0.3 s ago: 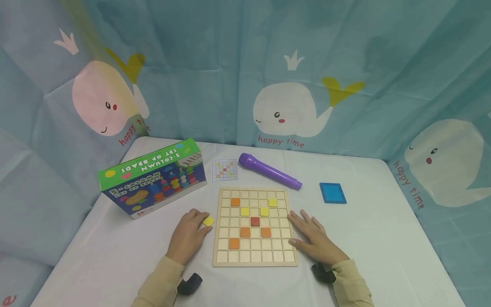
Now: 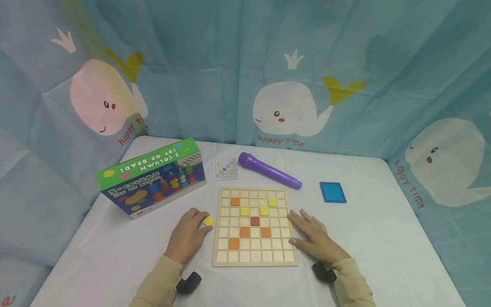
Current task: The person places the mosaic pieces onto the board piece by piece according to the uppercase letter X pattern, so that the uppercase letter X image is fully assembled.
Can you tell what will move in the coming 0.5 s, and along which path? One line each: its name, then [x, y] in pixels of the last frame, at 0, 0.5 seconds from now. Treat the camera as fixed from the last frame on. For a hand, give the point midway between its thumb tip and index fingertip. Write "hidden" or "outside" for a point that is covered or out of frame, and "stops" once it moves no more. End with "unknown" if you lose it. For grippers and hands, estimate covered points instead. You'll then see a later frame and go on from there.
yellow square mosaic tile: [209, 221] [233, 211]
left hand: [205, 223] [230, 214]

